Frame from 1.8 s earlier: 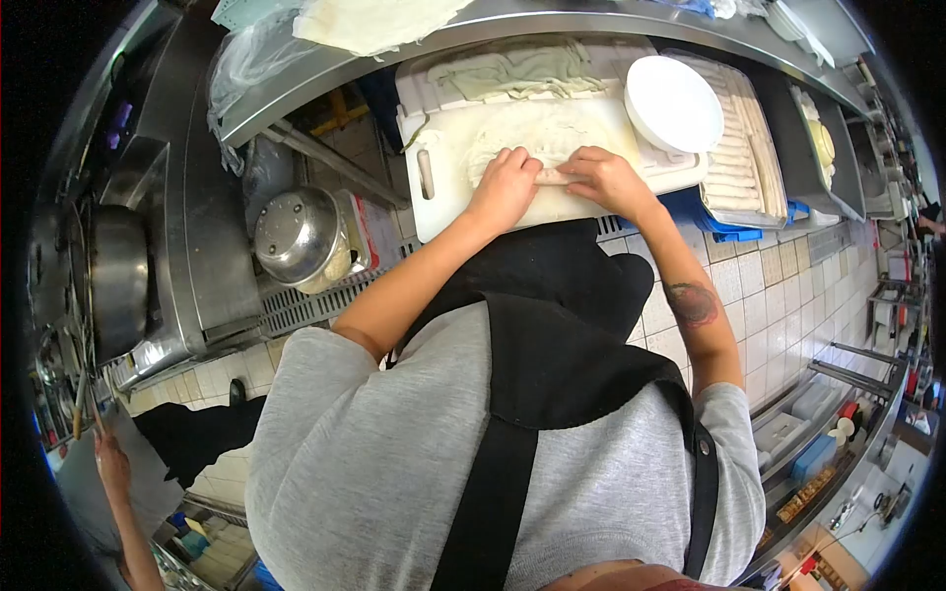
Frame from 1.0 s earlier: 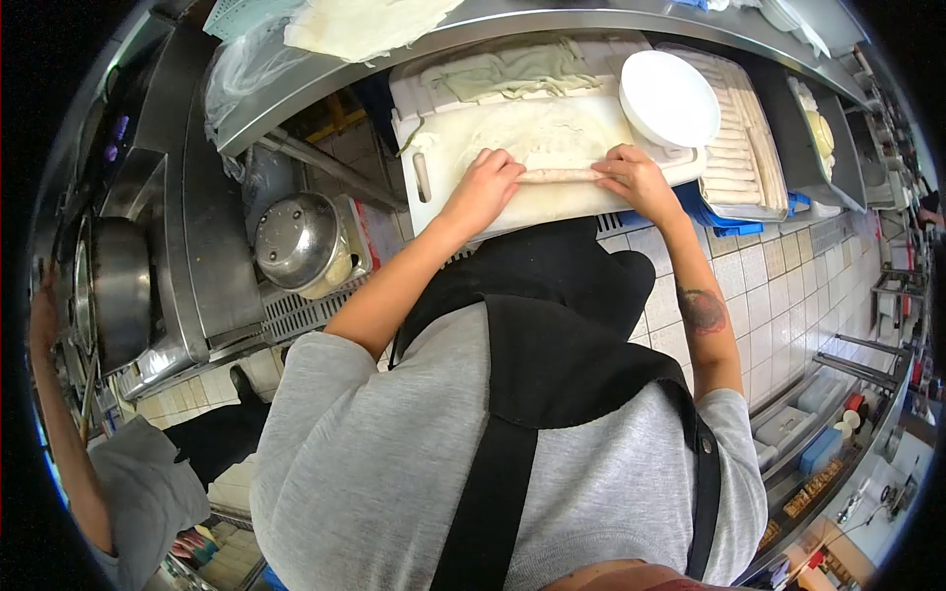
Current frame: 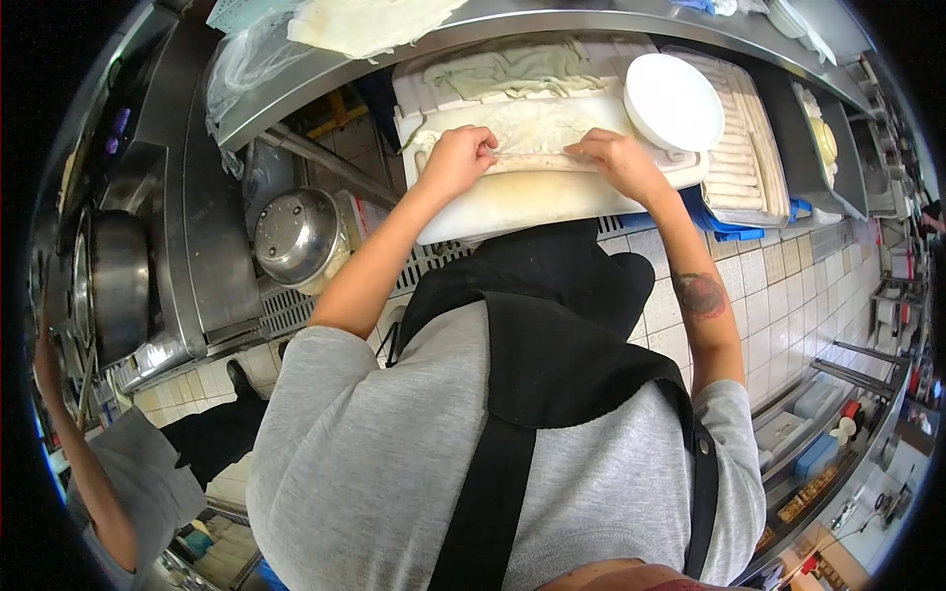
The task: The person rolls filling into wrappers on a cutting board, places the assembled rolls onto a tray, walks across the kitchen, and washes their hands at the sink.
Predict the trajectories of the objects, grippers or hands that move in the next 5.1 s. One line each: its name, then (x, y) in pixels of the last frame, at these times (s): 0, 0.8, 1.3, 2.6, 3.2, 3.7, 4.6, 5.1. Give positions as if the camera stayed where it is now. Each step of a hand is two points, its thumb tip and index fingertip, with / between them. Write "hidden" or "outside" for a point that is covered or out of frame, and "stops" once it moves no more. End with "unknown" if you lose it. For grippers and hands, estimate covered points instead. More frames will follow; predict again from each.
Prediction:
long white spring roll: (538, 163) (528, 164) (544, 158) (546, 144) (542, 138) (541, 129) (535, 120) (532, 117)
left hand: (492, 163)/(493, 147) (497, 175)/(508, 158) (497, 165)/(501, 151) (494, 146)/(497, 138) (490, 149)/(497, 130) (487, 127)/(486, 122) (486, 120)/(490, 115) (508, 126)/(518, 111)
right hand: (590, 167)/(573, 152) (544, 173)/(535, 157) (598, 166)/(593, 153) (602, 148)/(598, 140) (600, 148)/(595, 138) (593, 125)/(590, 123) (579, 122)/(575, 116) (547, 135)/(539, 113)

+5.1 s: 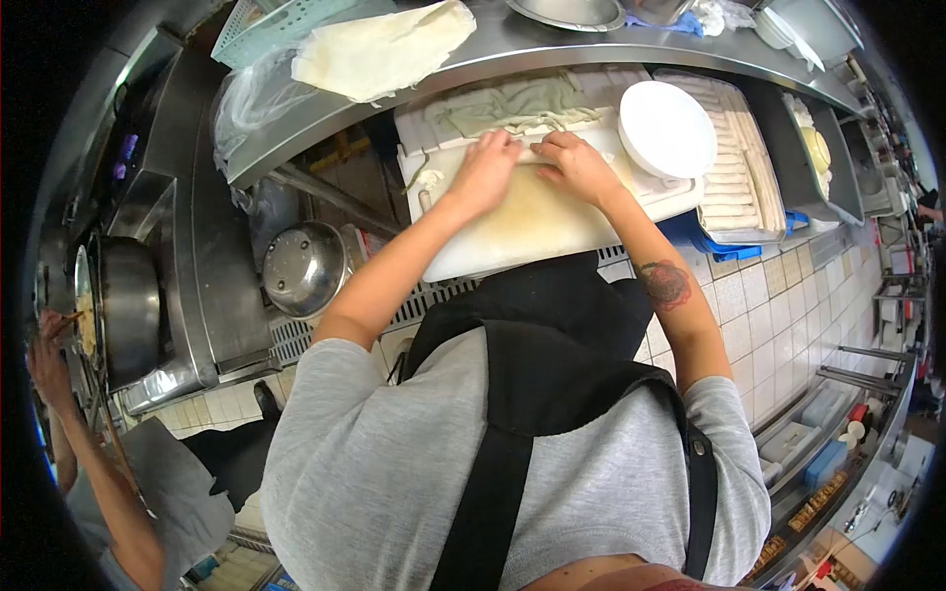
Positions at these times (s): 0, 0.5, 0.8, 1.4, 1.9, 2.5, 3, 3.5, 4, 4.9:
long white spring roll: (531, 154) (541, 161) (541, 191) (544, 179) stops
left hand: (507, 163)/(517, 149) (515, 167)/(526, 153) (514, 210)/(527, 183) (533, 208)/(536, 164) (536, 203)/(537, 162) (536, 203)/(536, 163) (537, 201)/(536, 164) (563, 191)/(569, 171) (568, 187)/(568, 178) (551, 191)/(548, 178)
right hand: (545, 171)/(537, 150) (586, 173)/(568, 156) (589, 211)/(569, 188) (589, 198)/(575, 169) (581, 61)/(596, 26) (585, 161)/(596, 140) (553, 204)/(560, 176) (579, 195)/(574, 176) (576, 185)/(579, 179) (570, 191)/(569, 178)

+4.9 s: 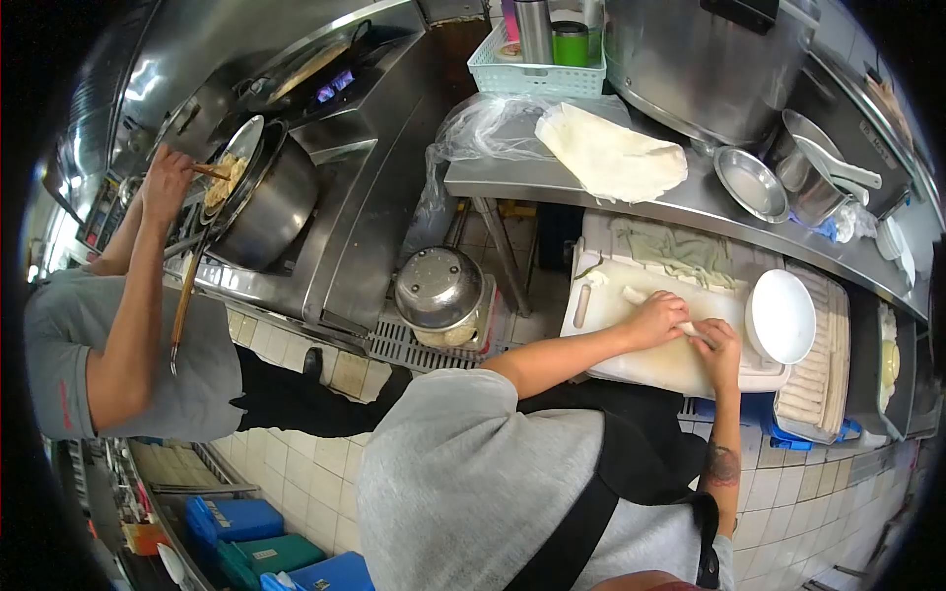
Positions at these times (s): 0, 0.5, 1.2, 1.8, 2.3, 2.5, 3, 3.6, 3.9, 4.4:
pale wrapper scraps: (596, 278) (596, 278) (596, 278) (596, 278) (590, 274) (591, 281) (706, 310) (618, 346) (635, 311) (607, 321)
left hand: (681, 334)/(684, 323) (684, 331)/(682, 327) (688, 333)/(687, 327) (629, 335)/(639, 302) (605, 283)/(609, 273) (604, 287)/(609, 281) (723, 287)/(717, 279) (635, 197)/(630, 179) (635, 220)/(620, 172) (651, 211)/(641, 165)
right hand: (695, 340)/(700, 330) (700, 339)/(703, 335) (700, 336)/(704, 329) (713, 355)/(735, 323) (716, 356)/(728, 330) (723, 361)/(731, 334) (746, 303)/(748, 257) (628, 340)/(633, 330) (666, 303)/(671, 310) (649, 336)/(638, 306)

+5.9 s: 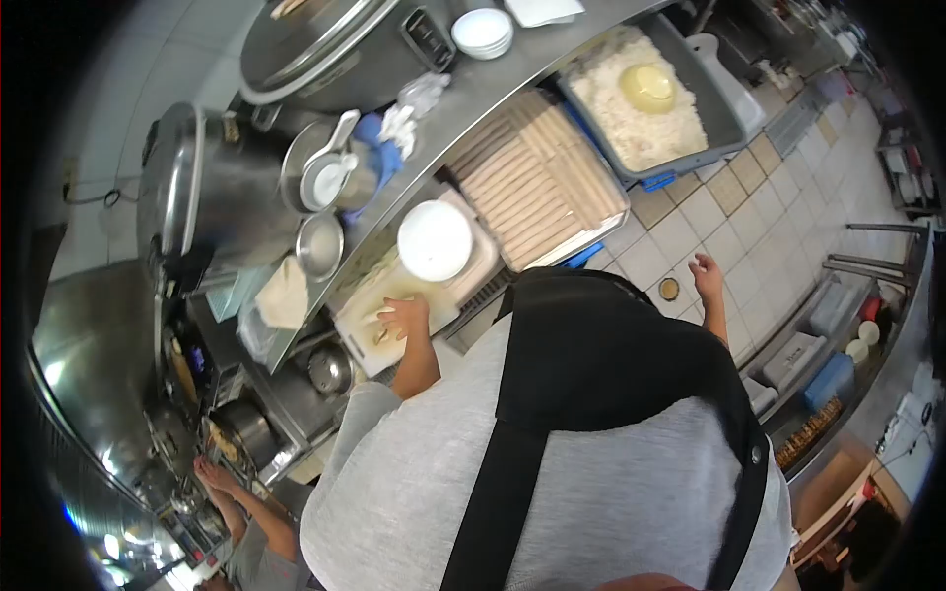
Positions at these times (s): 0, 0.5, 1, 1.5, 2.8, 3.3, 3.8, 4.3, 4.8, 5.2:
left hand: (420, 295)/(383, 299) (468, 293)/(427, 303) (613, 419)/(593, 440) (649, 451)/(646, 462) (606, 480)/(613, 480) (624, 480)/(637, 477) (593, 521)/(601, 516) (513, 577)/(514, 574) outside outside
right hand: (691, 261)/(698, 253) (727, 269)/(729, 266) (730, 201)/(728, 200) (657, 230)/(650, 223) (511, 323)/(508, 315) (488, 345)/(489, 337) (474, 433)/(473, 428) (448, 474)/(444, 469) (387, 526)/(388, 525) (369, 570)/(367, 569)

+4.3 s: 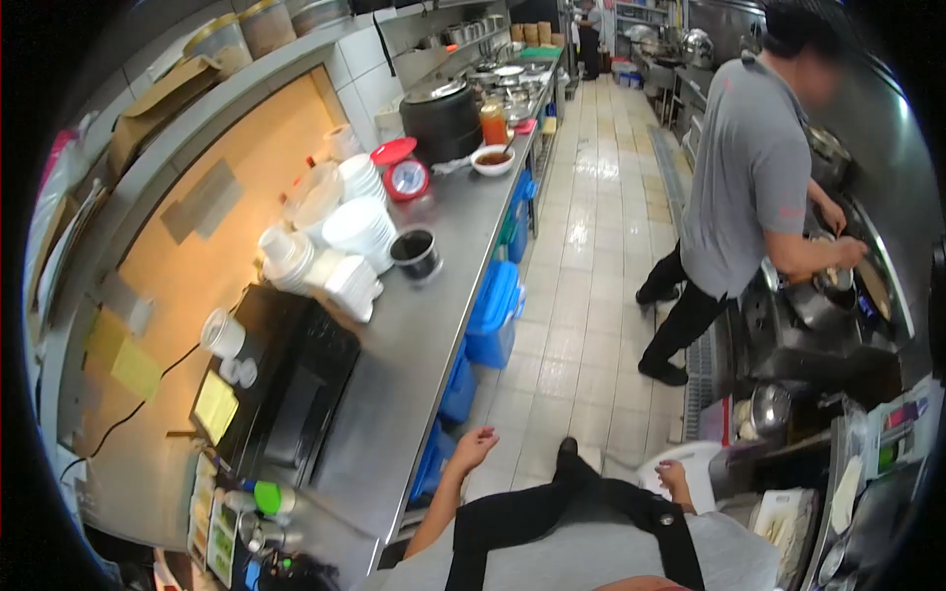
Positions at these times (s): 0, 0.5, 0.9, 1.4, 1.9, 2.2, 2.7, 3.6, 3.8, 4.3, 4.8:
left hand: (497, 438)/(492, 429) (520, 252)/(515, 251) (508, 132)/(509, 134) (557, 83)/(558, 84) (544, 76)/(543, 78) (565, 58)/(562, 60) (571, 53)/(569, 55) (506, 58)/(510, 65) (494, 68)/(496, 74) (492, 72)/(494, 68) (511, 55)/(511, 55)
right hand: (653, 469)/(657, 464) (642, 306)/(641, 306) (590, 194)/(590, 191) (644, 228)/(646, 235) (625, 115)/(626, 117) (632, 133)/(634, 138) (639, 118)/(643, 122) (587, 56)/(587, 58) (574, 55)/(574, 57) (531, 46)/(530, 48) (513, 58)/(510, 60)

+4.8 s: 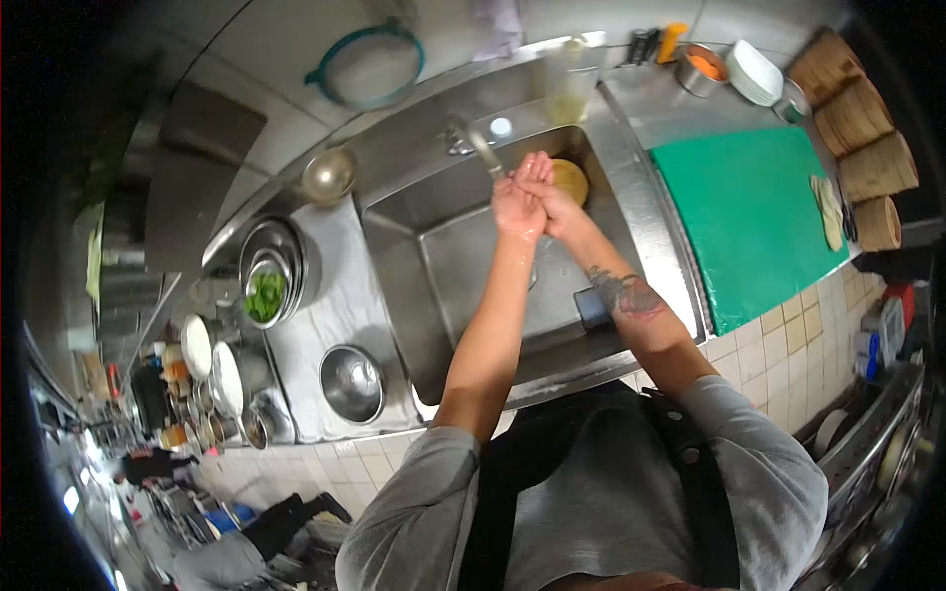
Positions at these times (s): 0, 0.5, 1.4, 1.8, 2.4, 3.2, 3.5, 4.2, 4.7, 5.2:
left hand: (495, 170)/(527, 155) (484, 171)/(509, 169) (489, 172)/(494, 167) (483, 166)/(506, 164) (497, 181)/(501, 176) (485, 166)/(510, 159) (482, 159)/(508, 154) (501, 179)/(497, 179) (504, 175)/(488, 168) (498, 169)/(506, 169)
right hand: (515, 175)/(507, 169) (489, 166)/(473, 171) (493, 164)/(489, 174) (517, 177)/(521, 171) (496, 172)/(492, 181) (505, 162)/(499, 169) (497, 168)/(484, 169) (487, 180)/(483, 189) (492, 177)/(491, 195) (503, 190)/(496, 178)

